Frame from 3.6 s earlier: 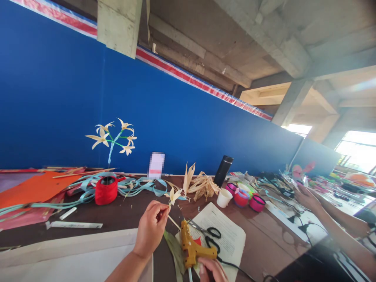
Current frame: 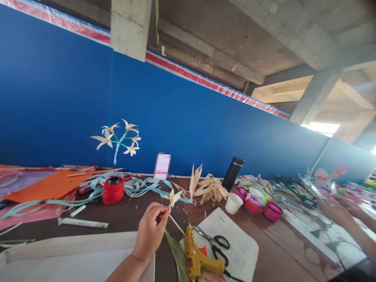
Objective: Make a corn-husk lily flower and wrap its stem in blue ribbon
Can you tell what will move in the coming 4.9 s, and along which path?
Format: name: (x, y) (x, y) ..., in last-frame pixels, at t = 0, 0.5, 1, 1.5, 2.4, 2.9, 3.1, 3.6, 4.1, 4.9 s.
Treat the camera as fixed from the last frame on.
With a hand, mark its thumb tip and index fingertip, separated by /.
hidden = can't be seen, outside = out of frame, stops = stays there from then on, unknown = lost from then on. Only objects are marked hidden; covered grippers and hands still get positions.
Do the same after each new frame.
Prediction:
small corn-husk lily flower: (173, 199) (174, 200) (182, 211) (184, 217) (181, 210) (173, 196) (173, 195) (176, 197) (179, 200) (181, 203)
left hand: (168, 211)/(169, 214) (168, 212)/(169, 214) (170, 218)/(174, 215) (171, 220)/(176, 216) (171, 217)/(174, 215) (171, 210)/(172, 214) (171, 211)/(172, 215) (174, 213)/(174, 220) (176, 215)/(174, 221) (177, 218)/(174, 225)

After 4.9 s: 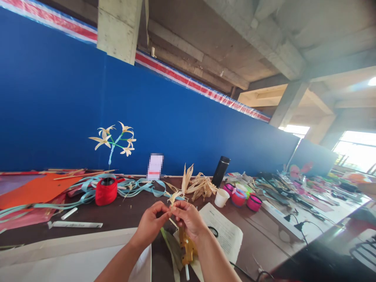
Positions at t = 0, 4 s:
small corn-husk lily flower: (175, 197) (174, 186)
left hand: (171, 211)/(169, 218) (171, 198)/(172, 200)
right hand: (172, 208)/(173, 211) (186, 229)/(180, 227)

